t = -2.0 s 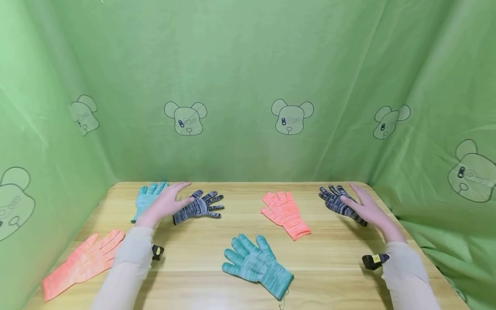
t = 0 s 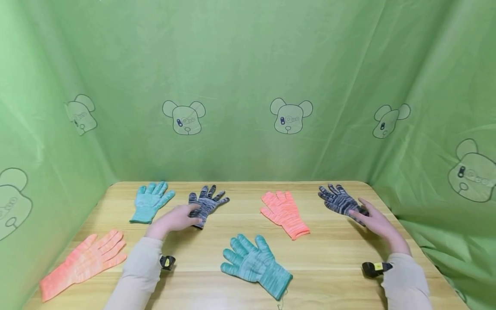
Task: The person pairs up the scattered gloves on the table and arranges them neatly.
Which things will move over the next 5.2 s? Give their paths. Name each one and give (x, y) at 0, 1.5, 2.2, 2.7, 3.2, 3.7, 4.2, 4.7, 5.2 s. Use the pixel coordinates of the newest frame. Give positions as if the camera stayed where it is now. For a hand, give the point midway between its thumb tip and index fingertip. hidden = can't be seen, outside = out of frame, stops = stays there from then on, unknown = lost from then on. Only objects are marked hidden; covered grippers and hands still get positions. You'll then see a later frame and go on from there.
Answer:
right hand: (366, 204) (367, 210) (364, 214) (364, 215) (365, 215) (365, 214) (364, 210) (364, 208) (361, 203)

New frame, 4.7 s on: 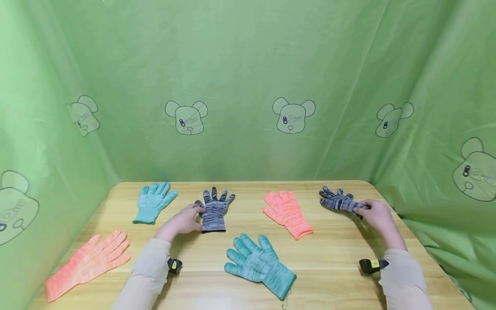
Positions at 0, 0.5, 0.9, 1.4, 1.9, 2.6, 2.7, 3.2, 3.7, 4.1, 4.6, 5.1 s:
black and gray striped knit glove: (339, 201) (337, 197) (336, 195) (333, 192) (331, 190) (323, 188) (321, 188) (316, 187) (309, 184) (301, 182) (292, 180) (282, 181)
right hand: (367, 207) (364, 202) (363, 200) (361, 197) (359, 195) (351, 192) (350, 192) (345, 191) (338, 188) (331, 186) (321, 185) (312, 185)

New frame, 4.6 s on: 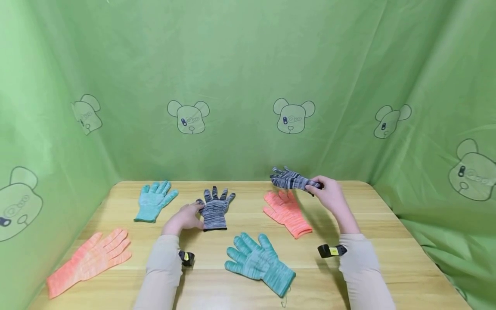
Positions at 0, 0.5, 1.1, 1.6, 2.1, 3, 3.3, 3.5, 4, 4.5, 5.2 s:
black and gray striped knit glove: (291, 180) (282, 180) (275, 181) (270, 180) (268, 182) (260, 181) (257, 181) (254, 181) (251, 180) (247, 180) (238, 181)
right hand: (320, 185) (312, 185) (304, 185) (299, 184) (295, 183) (286, 181) (284, 181) (282, 181) (278, 181) (273, 180) (266, 181)

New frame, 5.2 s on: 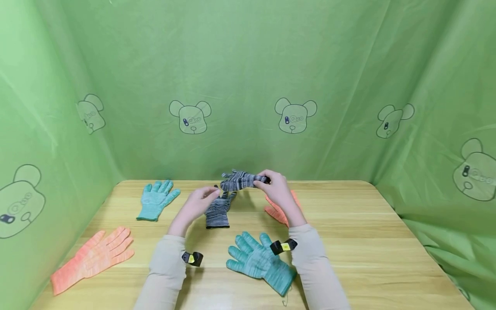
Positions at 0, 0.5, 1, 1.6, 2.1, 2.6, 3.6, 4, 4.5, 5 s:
black and gray striped knit glove: (240, 180) (234, 181) (230, 182) (228, 182) (226, 183) (223, 182) (217, 188) (217, 192) stops
left hand: (232, 189) (234, 190) (233, 190) (229, 189) (228, 189) (226, 189) (218, 188) stops
right hand: (267, 180) (261, 181) (256, 183) (253, 182) (250, 181) (248, 183) (238, 194) (237, 197) stops

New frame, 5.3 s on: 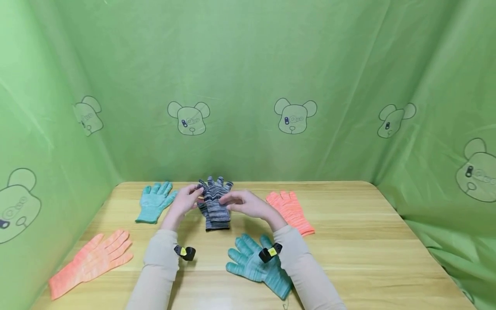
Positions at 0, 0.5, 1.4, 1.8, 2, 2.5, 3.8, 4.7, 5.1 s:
left hand: (217, 188) (216, 190) (214, 190) (214, 191) (214, 193) (213, 196) stops
right hand: (235, 203) (234, 208) (234, 213) (233, 213) (233, 215) (233, 217) (245, 192) (243, 199) (243, 199)

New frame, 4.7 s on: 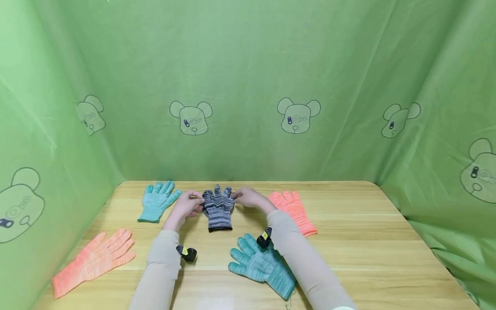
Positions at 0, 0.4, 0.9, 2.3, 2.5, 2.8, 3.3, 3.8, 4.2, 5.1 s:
left hand: (216, 198) (218, 199) (218, 202) (215, 201) (214, 195) (217, 190) (222, 190) (221, 196) (220, 194) (219, 201)

